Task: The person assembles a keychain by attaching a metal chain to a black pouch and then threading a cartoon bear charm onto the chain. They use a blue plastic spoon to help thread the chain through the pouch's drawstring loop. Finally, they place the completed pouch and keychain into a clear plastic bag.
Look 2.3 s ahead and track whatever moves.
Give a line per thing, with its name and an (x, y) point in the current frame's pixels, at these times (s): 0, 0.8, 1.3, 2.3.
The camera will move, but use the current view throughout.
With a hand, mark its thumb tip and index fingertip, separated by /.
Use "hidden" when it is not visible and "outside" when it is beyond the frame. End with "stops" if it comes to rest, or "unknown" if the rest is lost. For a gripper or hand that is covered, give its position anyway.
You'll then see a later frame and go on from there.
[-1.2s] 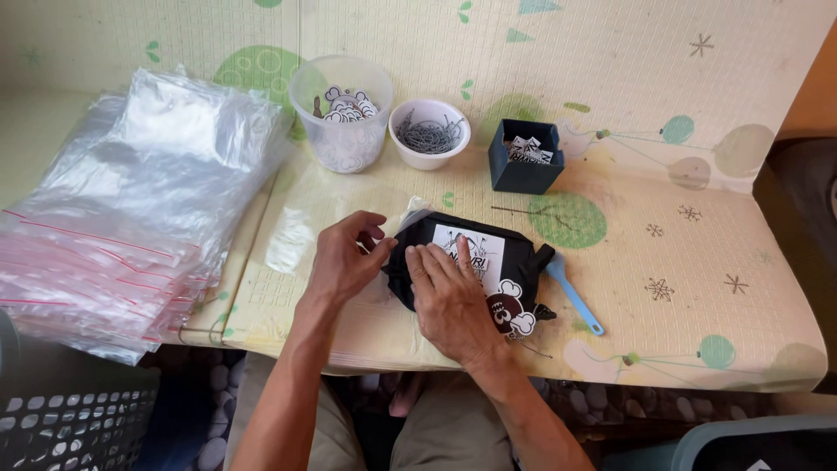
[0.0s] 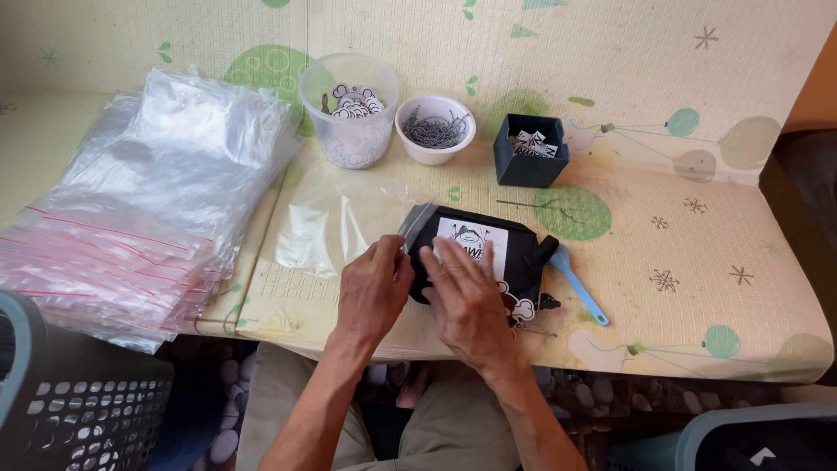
black pouch with white label and cartoon charm: (480, 259) (477, 258) (434, 249) (431, 253)
left hand: (403, 257)/(400, 246) (404, 263)/(409, 251) (407, 262)/(413, 245) (437, 235)/(416, 231)
right hand: (421, 285)/(418, 251) (482, 289)/(524, 259) (453, 273)/(483, 252) (462, 272)/(495, 240)

